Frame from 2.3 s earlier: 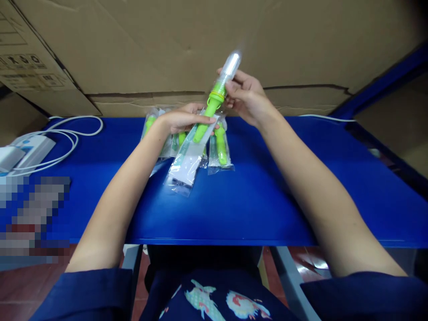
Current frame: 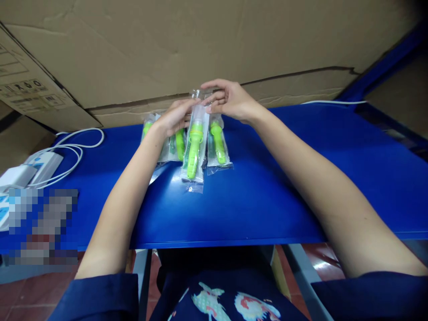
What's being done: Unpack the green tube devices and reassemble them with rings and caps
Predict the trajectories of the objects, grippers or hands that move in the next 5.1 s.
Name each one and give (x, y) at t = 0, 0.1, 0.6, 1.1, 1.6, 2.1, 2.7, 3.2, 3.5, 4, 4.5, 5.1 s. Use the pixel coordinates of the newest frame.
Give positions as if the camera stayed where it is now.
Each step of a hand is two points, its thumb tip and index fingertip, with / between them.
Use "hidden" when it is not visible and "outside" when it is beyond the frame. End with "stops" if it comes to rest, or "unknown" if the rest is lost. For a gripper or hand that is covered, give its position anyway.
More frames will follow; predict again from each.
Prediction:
green tube device with clear cap: (196, 141) (196, 141) (199, 141) (200, 141) (200, 141) (201, 138) (202, 139) (203, 139) (203, 139) (202, 139) (203, 139) (205, 136)
clear plastic bag with paper insert: (195, 145) (195, 146) (199, 146) (200, 145) (200, 146) (202, 144) (203, 145) (204, 143) (205, 143) (203, 143) (204, 143) (206, 142)
left hand: (203, 98)/(204, 105) (201, 104)/(202, 105) (198, 108)/(198, 99) (199, 103)/(199, 97) (199, 102)/(199, 100) (196, 100)/(197, 96) (200, 102)/(195, 103) (203, 94)/(199, 92) (208, 92)/(206, 111) (205, 91)/(201, 104) (204, 91)/(197, 106) (201, 79)/(203, 106)
right hand: (203, 116)/(201, 93) (204, 115)/(202, 88) (205, 112)/(207, 98) (200, 105)/(206, 100) (199, 106)/(202, 102) (202, 102)/(204, 98) (204, 93)/(210, 101) (195, 100)/(210, 111) (194, 101)/(210, 110) (195, 97)/(205, 109) (195, 98)/(203, 109) (197, 89)/(202, 105)

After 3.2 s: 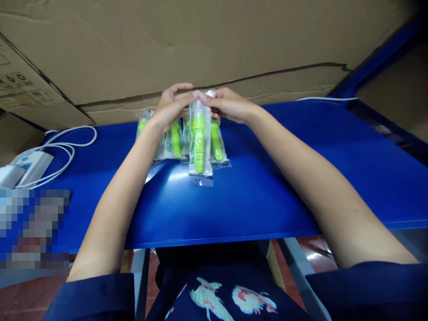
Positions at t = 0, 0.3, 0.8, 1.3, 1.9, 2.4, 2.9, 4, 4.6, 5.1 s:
green tube device with clear cap: (199, 136) (199, 136) (198, 136) (199, 136) (201, 132) (201, 131) (207, 129) (234, 135) stops
clear plastic bag with paper insert: (200, 140) (201, 140) (198, 139) (199, 139) (202, 139) (202, 137) (209, 134) (238, 138) stops
left hand: (198, 90)/(194, 88) (203, 87)/(201, 108) (200, 87)/(196, 100) (199, 87)/(193, 102) (196, 74)/(198, 103) (196, 76)/(193, 103) (193, 67)/(201, 103) (208, 87)/(202, 110) (352, 225)/(316, 248) unknown
right hand: (190, 96)/(206, 107) (189, 97)/(205, 106) (190, 92)/(201, 106) (190, 94)/(199, 105) (192, 85)/(197, 101) unknown

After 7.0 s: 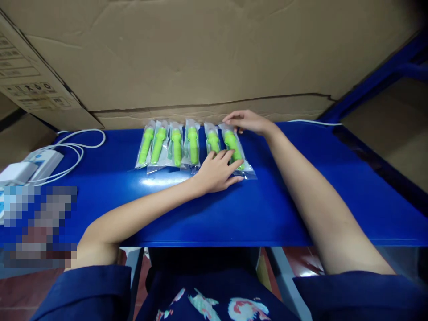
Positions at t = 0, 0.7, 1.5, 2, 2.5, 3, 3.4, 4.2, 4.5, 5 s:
green tube device with clear cap: (232, 144) (241, 143) (214, 151) (198, 147) (121, 149) (129, 143) (139, 136) (140, 149) stops
green tube device with clear cap: (213, 143) (212, 152) (214, 161) (214, 161) (214, 161) (214, 161) (214, 161) (223, 156) (223, 159) (236, 160)
clear plastic bag with paper insert: (236, 149) (244, 145) (215, 155) (216, 156) (282, 152) (289, 158) (301, 150) stops
clear plastic bag with paper insert: (213, 143) (211, 156) (213, 163) (213, 163) (213, 163) (213, 163) (213, 163) (223, 160) (223, 164) (237, 165)
left hand: (241, 177)/(241, 162) (215, 131)/(214, 123) (187, 145)/(182, 140) (172, 140)/(167, 132) (99, 120)/(112, 128) unknown
right hand: (226, 123)/(223, 122) (232, 142)/(243, 136) (221, 158)/(220, 148) (223, 157)/(222, 147) (270, 141)/(278, 143) (268, 138)/(277, 126) (273, 127)/(280, 117) (213, 160)/(214, 165) (215, 161)/(222, 170) (225, 157)/(235, 167)

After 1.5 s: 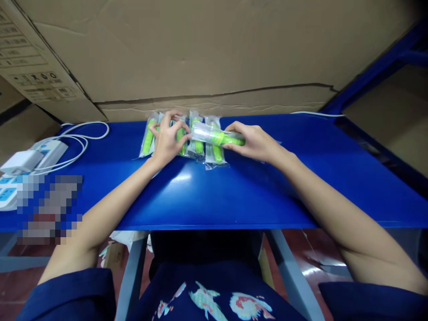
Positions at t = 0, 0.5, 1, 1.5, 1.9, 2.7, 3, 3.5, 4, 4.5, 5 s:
green tube device with clear cap: (217, 137) (203, 131) (125, 138) (133, 131) (144, 122) (146, 132) stops
green tube device with clear cap: (217, 148) (217, 148) (217, 148) (217, 148) (217, 148) (228, 138) (228, 141) (241, 141) (244, 142) (248, 138) (199, 103)
clear plastic bag with paper insert: (219, 137) (221, 135) (286, 136) (293, 142) (305, 133) stops
clear plastic bag with paper insert: (215, 151) (215, 151) (215, 151) (215, 151) (215, 151) (228, 143) (228, 146) (242, 147) (249, 147) (252, 143) (239, 143)
left hand: (190, 133)/(185, 128) (176, 125)/(171, 120) (103, 106)/(115, 118) unknown
right hand: (224, 146)/(223, 136) (226, 144)/(226, 135) (272, 131)/(281, 132) (271, 128)/(279, 117) (276, 116)/(282, 106) (217, 147)/(216, 154) (218, 148)/(225, 158) (229, 144)/(238, 155) (241, 148)/(244, 148) (240, 147)/(247, 144) (228, 143)/(237, 146)

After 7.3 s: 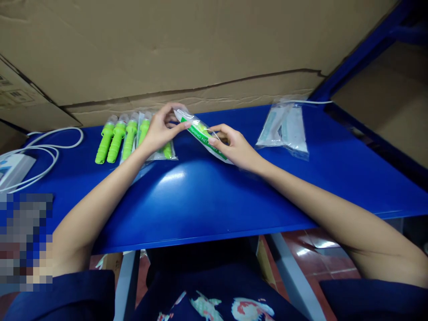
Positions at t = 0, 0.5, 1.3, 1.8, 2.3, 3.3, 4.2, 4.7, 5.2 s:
green tube device with clear cap: (201, 130) (196, 133) (199, 139) (202, 137) (200, 133) (119, 136) (142, 150) (145, 149) (145, 149)
green tube device with clear cap: (167, 147) (167, 147) (167, 147) (167, 147) (167, 147) (146, 134) (200, 143) (223, 148) (223, 148)
green tube device with clear cap: (144, 132) (144, 132) (144, 132) (144, 132) (144, 132) (144, 132) (189, 143) (194, 146) (194, 146)
green tube device with clear cap: (129, 139) (129, 139) (129, 139) (129, 139) (129, 139) (129, 139) (171, 152) (182, 149) (177, 135)
clear plastic bag with paper insert: (203, 137) (198, 139) (201, 141) (203, 138) (206, 134) (248, 134) stops
clear plastic bag with paper insert: (166, 150) (166, 150) (166, 150) (166, 150) (166, 150) (149, 134) (202, 143) (223, 149) (223, 149)
clear plastic bag with paper insert: (144, 133) (144, 133) (144, 133) (144, 133) (144, 133) (144, 133) (189, 148) (195, 151) (195, 151)
clear plastic bag with paper insert: (128, 141) (128, 141) (128, 141) (128, 141) (128, 141) (128, 141) (167, 160) (182, 159) (187, 161)
left hand: (194, 123)/(185, 109) (186, 125)/(186, 114) (180, 128)/(177, 127) (175, 131)/(181, 128) (175, 128)/(175, 121) (114, 100)/(126, 109) (152, 118)/(149, 117) (170, 120)/(171, 128) (169, 116)/(173, 113)
right hand: (207, 141)/(204, 133) (204, 146)/(202, 136) (209, 147)/(203, 137) (213, 145)/(206, 136) (214, 142)/(208, 130) (150, 155)/(146, 140) (181, 171)/(176, 158) (183, 172)/(176, 159) (185, 175)/(177, 159)

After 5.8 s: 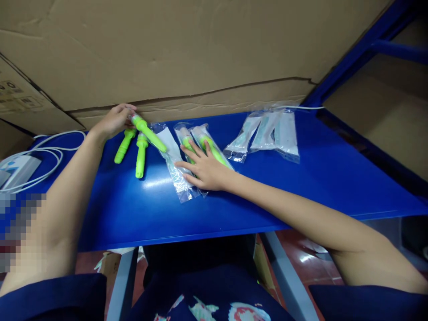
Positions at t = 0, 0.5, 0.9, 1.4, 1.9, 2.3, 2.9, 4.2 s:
green tube device with clear cap: (191, 149) (191, 149) (191, 149) (189, 147) (188, 149) (178, 141) (122, 115) (130, 148)
green tube device with clear cap: (148, 133) (138, 148) (132, 156) (129, 153) stops
clear plastic bag with paper insert: (214, 152) (214, 152) (214, 152) (214, 152) (214, 152) (214, 152) (214, 152) (216, 162)
clear plastic bag with paper insert: (193, 154) (193, 154) (193, 154) (191, 157) (192, 160) (188, 162) (185, 160) (194, 164)
left hand: (136, 115)/(141, 111) (134, 117)/(142, 119) (157, 130)/(151, 120) (181, 125)/(185, 129) (187, 130)/(187, 136) (173, 115)/(173, 118) (104, 93)/(108, 99) (194, 136)/(194, 133)
right hand: (183, 176)/(175, 164) (186, 173)/(180, 163) (185, 172)/(176, 157) (182, 173)/(178, 160) (182, 175)/(179, 165) (180, 181)/(177, 172) (181, 180)/(176, 171) (205, 148)/(208, 141)

